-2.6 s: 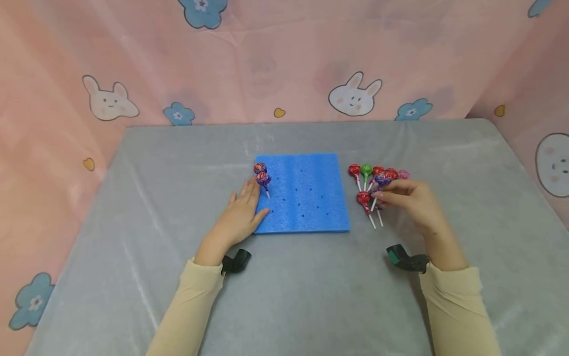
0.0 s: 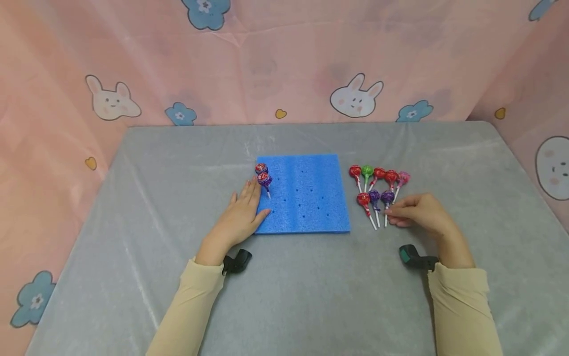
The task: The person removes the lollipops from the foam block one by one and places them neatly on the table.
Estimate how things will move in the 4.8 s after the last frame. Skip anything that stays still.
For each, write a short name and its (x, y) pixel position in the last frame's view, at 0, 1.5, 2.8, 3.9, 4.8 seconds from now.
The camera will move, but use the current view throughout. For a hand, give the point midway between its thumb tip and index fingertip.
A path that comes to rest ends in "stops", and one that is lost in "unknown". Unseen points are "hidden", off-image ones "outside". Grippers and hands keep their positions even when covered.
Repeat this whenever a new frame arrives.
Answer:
right hand: (393, 212) (383, 199) (282, 183) (275, 181) (284, 179)

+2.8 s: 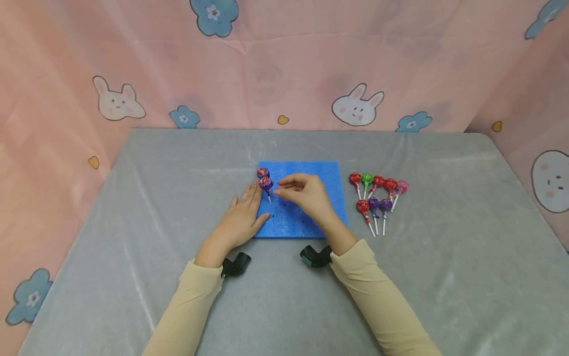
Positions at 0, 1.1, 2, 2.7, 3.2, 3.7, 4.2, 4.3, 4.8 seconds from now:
purple lollipop: (266, 185) (269, 182) (275, 181) (283, 184) (291, 183) (299, 181) (302, 180) (302, 180) (315, 183)
right hand: (284, 187) (277, 184) (286, 183) (292, 185) (301, 185) (309, 183) (313, 182) (313, 183) (327, 185)

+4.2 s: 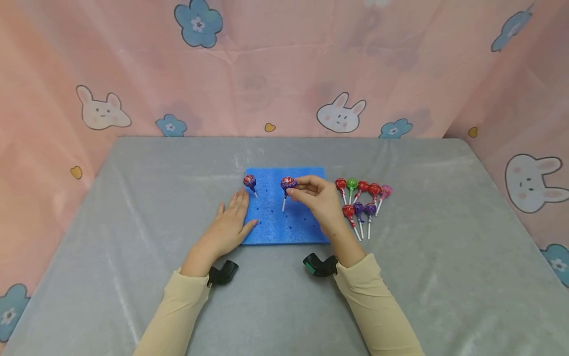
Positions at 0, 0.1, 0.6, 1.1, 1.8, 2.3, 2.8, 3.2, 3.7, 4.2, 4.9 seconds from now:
purple lollipop: (288, 186) (289, 186) (301, 188) (343, 187) (383, 199) (385, 207) (382, 211) (383, 212) stops
right hand: (298, 187) (299, 188) (312, 190) (353, 190) (392, 200) (394, 208) (393, 211) (392, 213) (394, 213) (397, 212) (398, 208)

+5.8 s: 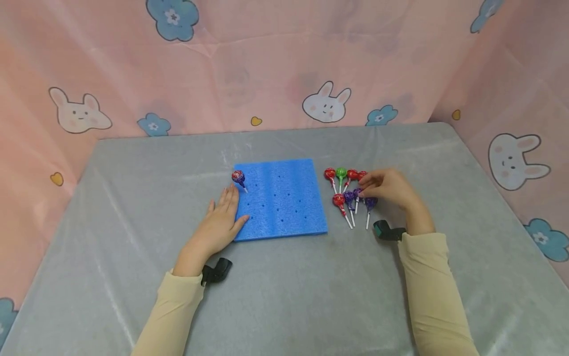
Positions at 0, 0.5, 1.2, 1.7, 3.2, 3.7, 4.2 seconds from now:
right hand: (367, 190) (367, 194) (366, 195) (364, 197) (275, 183) (254, 180) (250, 183)

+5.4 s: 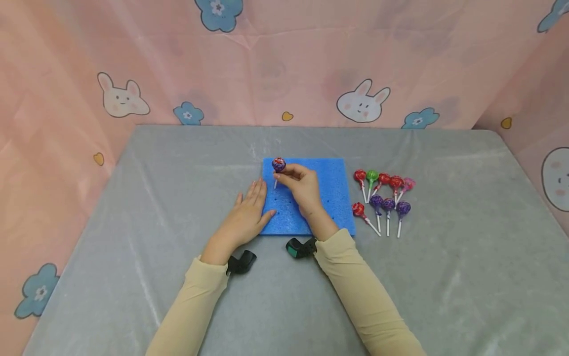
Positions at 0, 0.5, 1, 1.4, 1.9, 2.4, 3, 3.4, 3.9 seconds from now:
purple lollipop: (278, 166) (285, 165) (292, 166) (310, 167) (348, 175) (389, 177) (432, 187) (427, 197) (420, 202)
right hand: (285, 172) (290, 172) (297, 174) (314, 176) (350, 185) (390, 187) (429, 195) (428, 204) (425, 211)

